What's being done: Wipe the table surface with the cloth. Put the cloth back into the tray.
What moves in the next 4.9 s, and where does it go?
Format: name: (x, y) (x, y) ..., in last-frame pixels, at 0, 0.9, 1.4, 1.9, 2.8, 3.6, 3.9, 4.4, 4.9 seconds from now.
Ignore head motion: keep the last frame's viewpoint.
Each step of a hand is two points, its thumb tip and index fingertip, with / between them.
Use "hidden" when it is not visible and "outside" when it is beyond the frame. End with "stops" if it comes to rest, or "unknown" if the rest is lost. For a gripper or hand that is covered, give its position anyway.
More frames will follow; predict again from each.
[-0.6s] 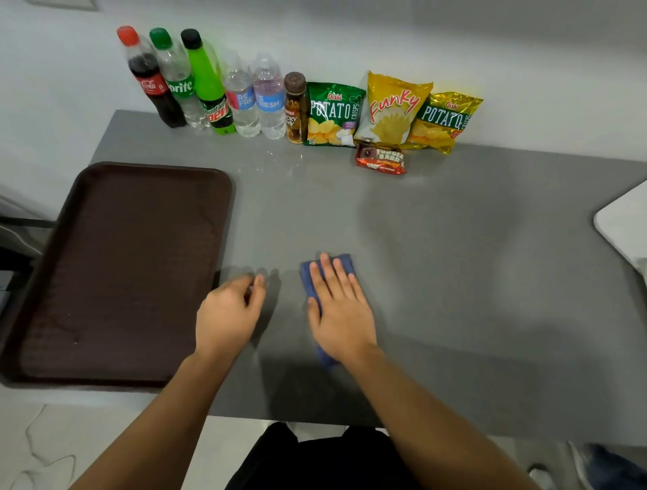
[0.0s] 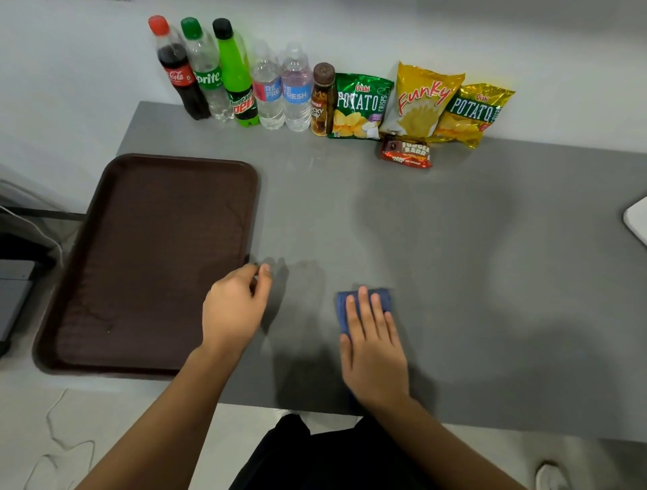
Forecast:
blue cloth: (367, 341) (347, 283) (283, 273) (342, 244) (339, 315) (273, 332) (275, 334) (254, 344) (145, 294)
left hand: (262, 268)/(255, 295) (227, 270)/(227, 289) (207, 260)/(204, 284) (207, 266)/(202, 291) (218, 270)/(208, 297) (205, 284)/(203, 307) (197, 285)/(195, 310) (187, 301)/(194, 315) (167, 319)/(176, 297)
right hand: (349, 335)/(358, 301) (330, 271)/(342, 241) (266, 263)/(274, 231) (325, 231)/(338, 204) (322, 301)/(338, 270) (257, 309)/(270, 278) (264, 299)/(272, 273) (251, 301)/(253, 290) (124, 275)/(111, 268)

